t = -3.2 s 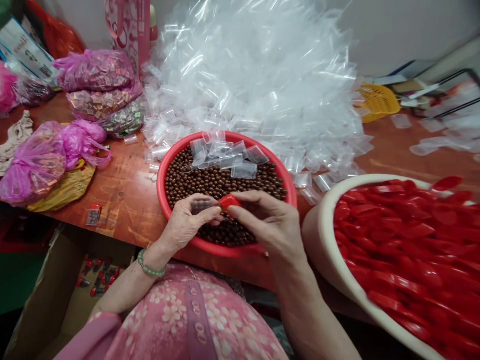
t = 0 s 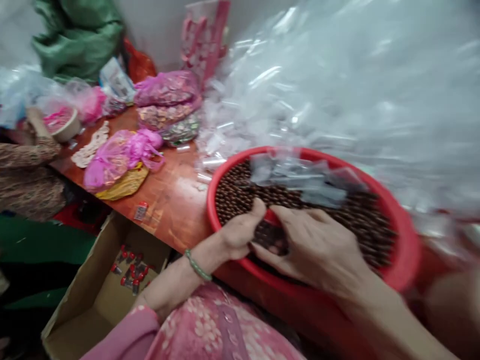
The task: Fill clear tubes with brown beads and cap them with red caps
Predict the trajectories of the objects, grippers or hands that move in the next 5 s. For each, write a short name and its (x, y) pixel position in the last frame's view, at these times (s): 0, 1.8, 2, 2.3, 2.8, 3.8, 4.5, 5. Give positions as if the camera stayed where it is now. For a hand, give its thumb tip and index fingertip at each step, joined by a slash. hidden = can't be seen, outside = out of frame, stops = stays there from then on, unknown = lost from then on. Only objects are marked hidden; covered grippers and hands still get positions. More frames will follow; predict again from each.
clear plastic tube: (269, 235) (152, 259) (136, 263) hidden hidden hidden hidden hidden
red cap: (273, 215) (159, 247) hidden hidden hidden hidden hidden hidden
clear plastic tube: (324, 195) (314, 208) (305, 209) (284, 211) (275, 208) (278, 206) (289, 212) (281, 214)
left hand: (258, 193)/(280, 234) (160, 241)/(158, 254) (139, 255)/(135, 259) (165, 239)/(163, 237) (250, 225)/(260, 207) (272, 211)/(276, 191) (294, 230)/(297, 197) (294, 227)/(298, 218)
right hand: (258, 236)/(265, 213) (309, 216)/(316, 208) (305, 217)/(305, 208) (297, 221)/(293, 210) (267, 212)/(280, 207) (274, 217)/(274, 202) (293, 224)/(283, 200) (308, 228)/(300, 218)

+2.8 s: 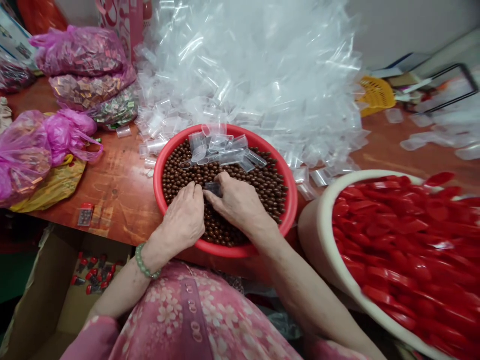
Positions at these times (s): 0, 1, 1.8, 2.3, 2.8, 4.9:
clear plastic tube: (212, 188) (213, 187) (222, 194) (216, 197) (210, 189) (219, 202)
left hand: (195, 209)/(201, 189) (210, 192)/(211, 171) (226, 207)/(226, 175) (226, 206)/(228, 195) (228, 202)/(224, 191) (219, 220)/(235, 184)
right hand: (207, 192)/(216, 185) (211, 198)/(210, 183) (225, 203)/(216, 182) (236, 203)/(229, 194) (225, 209)/(219, 215) unknown

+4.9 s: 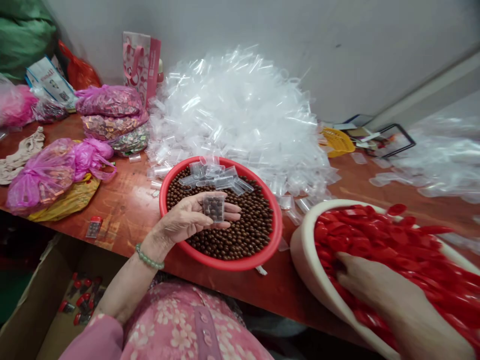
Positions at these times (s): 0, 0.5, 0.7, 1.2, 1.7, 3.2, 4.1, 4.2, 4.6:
clear plastic tube: (214, 208) (229, 209) (233, 210) (251, 216) (234, 222) (204, 216) stops
red cap: hidden hidden hidden (466, 266) (277, 221) (229, 210) (230, 209) (230, 208) (223, 208)
left hand: (215, 225)/(227, 199) (228, 228)/(243, 200) (239, 222)/(248, 201) (277, 225)/(262, 220) (265, 232)/(241, 223) (225, 224)/(220, 224) (227, 225)/(217, 229) (226, 226)/(216, 228) (229, 230)/(221, 230)

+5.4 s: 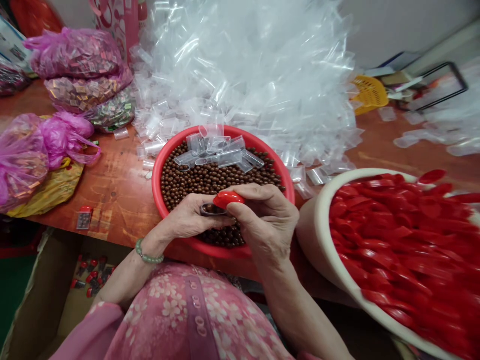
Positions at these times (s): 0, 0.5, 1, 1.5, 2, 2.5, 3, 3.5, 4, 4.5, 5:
clear plastic tube: (213, 210) (208, 211) (209, 211) (211, 215) (203, 204) (202, 208) (282, 176) (209, 201) (200, 226) (199, 216) (111, 270)
red cap: (229, 200) (217, 203) (214, 202) (212, 205) (205, 195) (204, 199) (303, 162) (214, 183) (201, 208) (202, 196) (115, 260)
left hand: (242, 227)/(225, 225) (238, 225)/(217, 227) (239, 230)/(215, 230) (233, 231)/(212, 231) (231, 218)/(209, 225) (227, 222)/(207, 223) (200, 188)/(225, 181) (199, 178)/(224, 192) (195, 187)/(207, 216) (189, 186)/(219, 199) (113, 263)/(123, 258)
right hand: (227, 203)/(237, 196) (216, 206)/(224, 201) (216, 204)/(219, 203) (215, 209)/(211, 209) (192, 219)/(202, 186) (196, 217)/(198, 193) (235, 188)/(280, 149) (202, 206)/(211, 175) (194, 227)/(194, 204) (189, 223)/(192, 191) (205, 181)/(201, 172)

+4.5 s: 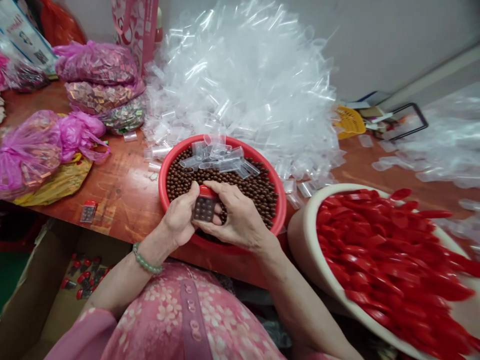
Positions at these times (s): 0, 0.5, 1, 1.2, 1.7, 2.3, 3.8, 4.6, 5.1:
clear plastic tube: (204, 209) (114, 259) hidden hidden hidden hidden hidden hidden hidden
red cap: (208, 191) (118, 250) hidden hidden hidden hidden hidden hidden hidden
clear plastic tube: (229, 166) (229, 166) (215, 164) (218, 178) (217, 204) (214, 198) (205, 193) (214, 192) (211, 187)
left hand: (195, 183)/(222, 196) (118, 251)/(125, 250) (99, 245)/(102, 246) (134, 201)/(136, 200) (211, 224)/(200, 189) (210, 198)/(220, 191) (218, 197)/(213, 199) (223, 199)/(221, 196) (223, 192)/(221, 190)
right hand: (195, 214)/(200, 185) (210, 181)/(206, 173) (208, 167)/(207, 163) (222, 173)/(221, 169) (210, 198)/(214, 202) (211, 192)/(212, 201) (213, 188)/(222, 192) (240, 189)/(248, 194) (229, 171)/(228, 166)

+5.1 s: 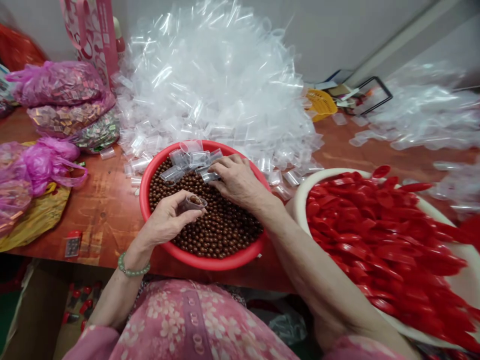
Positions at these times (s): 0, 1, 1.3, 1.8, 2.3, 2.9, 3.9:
clear plastic tube: (193, 204) (189, 206) (189, 207) (193, 201) (201, 204) (202, 212) (193, 209)
red cap: hidden hidden hidden hidden hidden (364, 212) (213, 215)
left hand: (204, 210)/(203, 205) (201, 214)/(201, 208) (202, 213)/(201, 209) (208, 206)/(203, 201) (219, 209)/(211, 199) (218, 217)/(214, 210) (211, 212)/(206, 192)
right hand: (211, 179)/(208, 174) (197, 209)/(194, 205) (201, 211)/(209, 214) (399, 238)/(393, 237) (321, 219)/(318, 217) (352, 212)/(352, 208) (217, 223)/(209, 189)

